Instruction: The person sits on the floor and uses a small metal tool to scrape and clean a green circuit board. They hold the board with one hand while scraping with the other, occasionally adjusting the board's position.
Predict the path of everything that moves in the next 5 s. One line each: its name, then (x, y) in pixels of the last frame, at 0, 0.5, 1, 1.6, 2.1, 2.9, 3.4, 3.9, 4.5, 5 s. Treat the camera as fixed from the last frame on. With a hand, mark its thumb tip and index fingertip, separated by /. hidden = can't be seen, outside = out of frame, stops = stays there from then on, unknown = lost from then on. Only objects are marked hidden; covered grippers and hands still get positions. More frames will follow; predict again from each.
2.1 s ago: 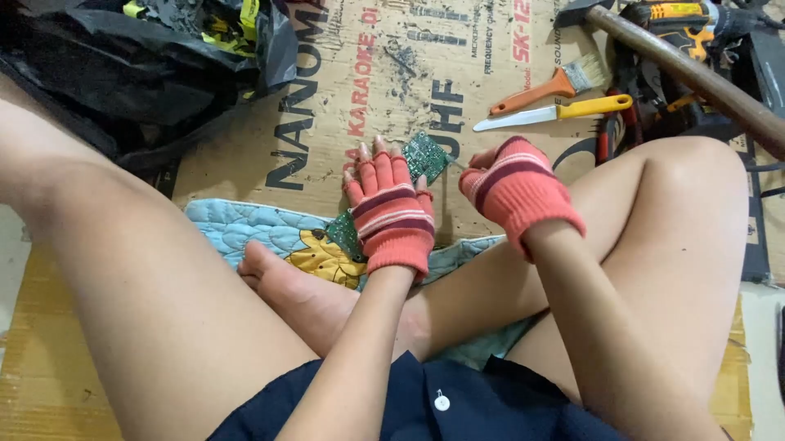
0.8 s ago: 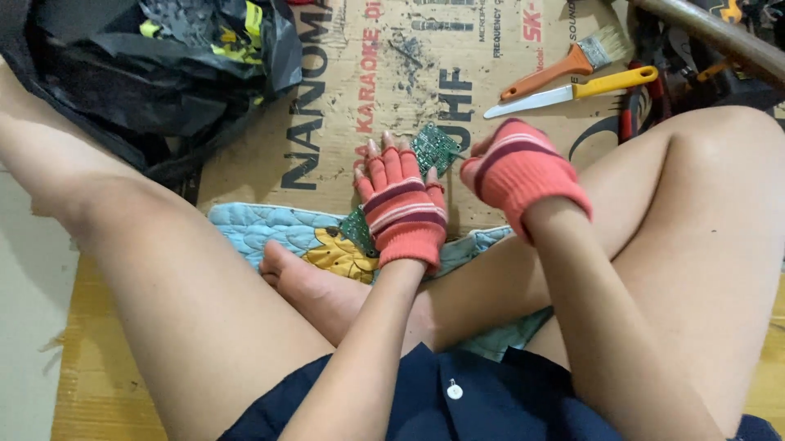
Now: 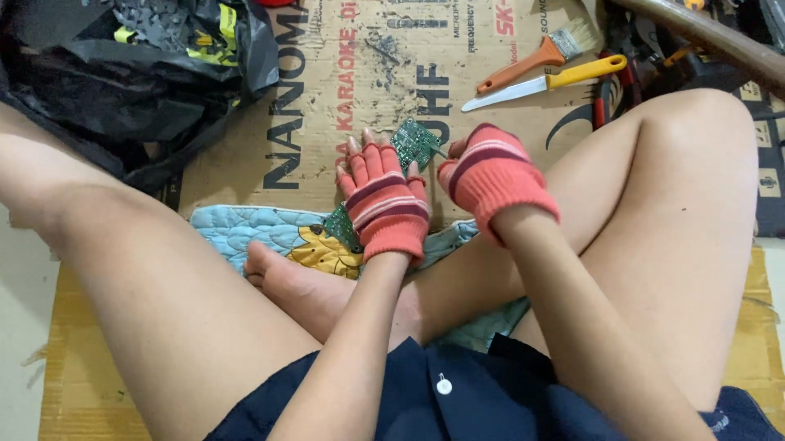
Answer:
green circuit board: (410, 149) (408, 150) (410, 150) (408, 151) (408, 150) (408, 151) (404, 160) (409, 189) (342, 150) (398, 172)
small screwdriver-like metal scraper: (444, 156) (449, 145) (436, 163) (439, 153) (456, 146) (441, 150) (454, 143) (465, 133) stops
left hand: (416, 168)/(385, 147) (416, 168)/(385, 145) (417, 167)/(386, 144) (415, 169)/(385, 143) (416, 167)/(387, 148) (415, 171)/(384, 148) (416, 188)/(372, 152) (398, 162)/(386, 150) (327, 165)/(335, 171) (404, 183)/(408, 189)
right hand: (442, 168)/(443, 156) (451, 161)/(449, 150) (442, 170)/(439, 157) (433, 169)/(427, 159) (455, 170)/(444, 160) (430, 170)/(431, 158) (464, 144)/(449, 158) (473, 118)/(474, 150) (469, 122)/(463, 133) (474, 128)/(470, 131)

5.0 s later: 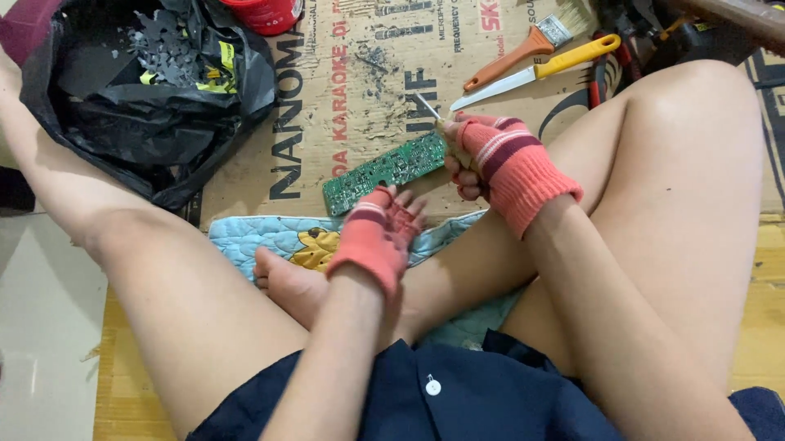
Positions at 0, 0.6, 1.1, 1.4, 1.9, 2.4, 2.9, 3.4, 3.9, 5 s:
green circuit board: (385, 173) (410, 158) (410, 160) (409, 161) (411, 156) (410, 155) (409, 157) (409, 152) stops
small screwdriver-like metal scraper: (444, 125) (453, 160) (459, 141) (440, 137) (437, 138) (430, 134) (420, 128) (431, 143) (435, 135) (431, 134)
left hand: (390, 182)/(398, 189) (416, 167)/(382, 137) (428, 170)/(386, 137) (427, 171)/(387, 141) (429, 171)/(390, 141) (429, 171)/(391, 144) (429, 170)/(391, 139) (427, 169)/(390, 138) (427, 174)/(393, 140) (426, 169)/(394, 146)
right hand: (447, 124)/(451, 127) (456, 175)/(461, 145) (456, 155)/(468, 131) (443, 145)/(458, 127) (438, 150)/(449, 133) (427, 143)/(441, 126) (418, 136)/(430, 122) (427, 153)/(447, 137) (425, 139)/(441, 119) (434, 141)/(448, 125)

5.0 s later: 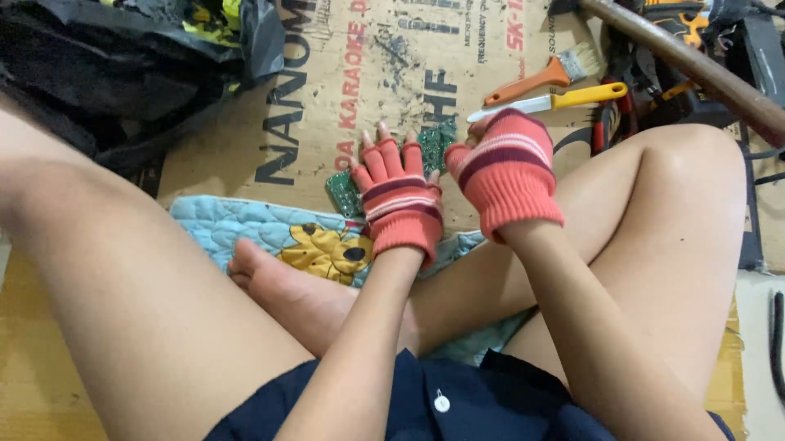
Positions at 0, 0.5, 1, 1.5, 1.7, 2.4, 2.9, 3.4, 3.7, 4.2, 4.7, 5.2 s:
small screwdriver-like metal scraper: (460, 141) (477, 136) (468, 131) (464, 135) (469, 130) (476, 140) (481, 147) (479, 145) (476, 142) (480, 147) (469, 150) (476, 174)
right hand: (466, 150)/(476, 136) (482, 145)/(493, 127) (469, 140)/(480, 122) (470, 145)/(477, 133) (472, 139)/(480, 127) (476, 148)/(488, 134) (486, 166)/(494, 149) (485, 162)/(491, 145) (474, 164)/(479, 144) (489, 162)/(493, 145) (470, 164)/(477, 152) (476, 191)/(483, 171)

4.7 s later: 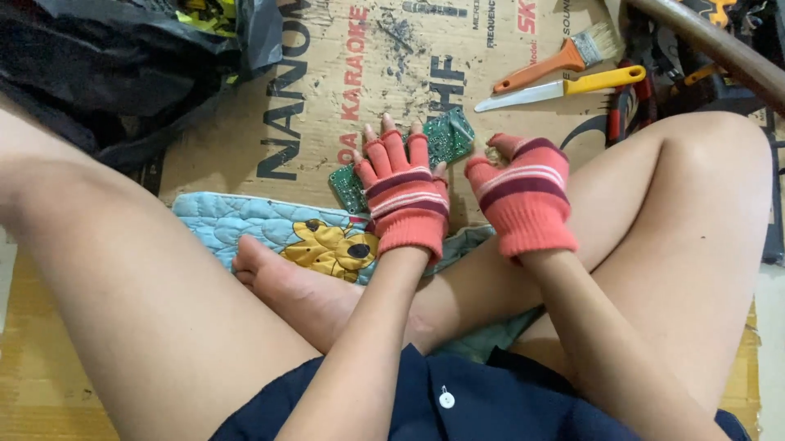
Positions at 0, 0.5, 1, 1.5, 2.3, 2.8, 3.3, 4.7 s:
small screwdriver-like metal scraper: (476, 143) (483, 168) (496, 155) (493, 162) (504, 168) (501, 170) (497, 169) (463, 179)
right hand: (477, 158)/(484, 145) (483, 186)/(491, 165) (497, 171)/(507, 155) (500, 175)/(508, 162) (517, 184)/(514, 171) (506, 191)/(511, 172) (498, 184)/(507, 165) (465, 196)/(472, 180)

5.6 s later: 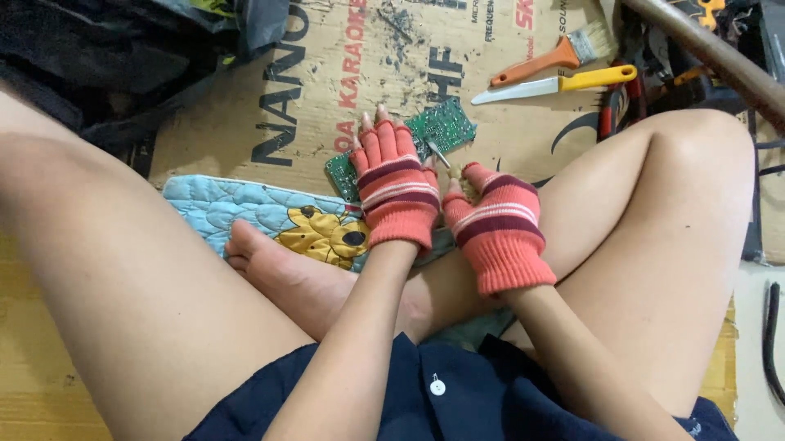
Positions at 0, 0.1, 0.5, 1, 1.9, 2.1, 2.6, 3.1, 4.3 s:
right hand: (455, 185)/(459, 173) (459, 183)/(464, 170) (448, 184)/(453, 167) (473, 186)/(475, 164) (464, 198)/(461, 170) (477, 192)/(473, 163) (453, 187)/(457, 166) (460, 201)/(465, 178) (448, 200)/(457, 178)

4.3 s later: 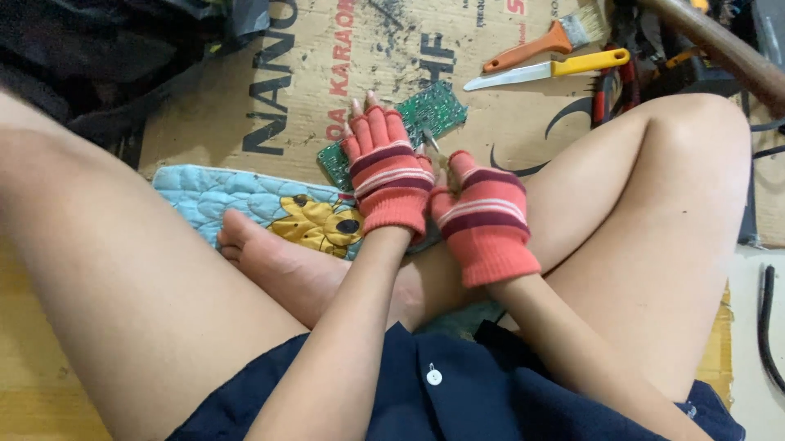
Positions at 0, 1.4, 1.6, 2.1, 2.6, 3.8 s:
green circuit board: (412, 121) (412, 120) (413, 122) (411, 120) (412, 122) (363, 63)
small screwdriver-like metal scraper: (440, 157) (446, 158) (444, 164) (447, 158) (446, 149) (468, 115)
left hand: (421, 158)/(391, 114) (420, 160)/(388, 113) (419, 159)/(388, 112) (421, 160)/(389, 113) (421, 156)/(388, 114) (300, 32)/(341, 34)
right hand: (440, 187)/(449, 165) (455, 171)/(460, 153) (456, 178)/(460, 156) (456, 173)/(463, 151) (452, 167)/(458, 149) (472, 128)/(477, 121)

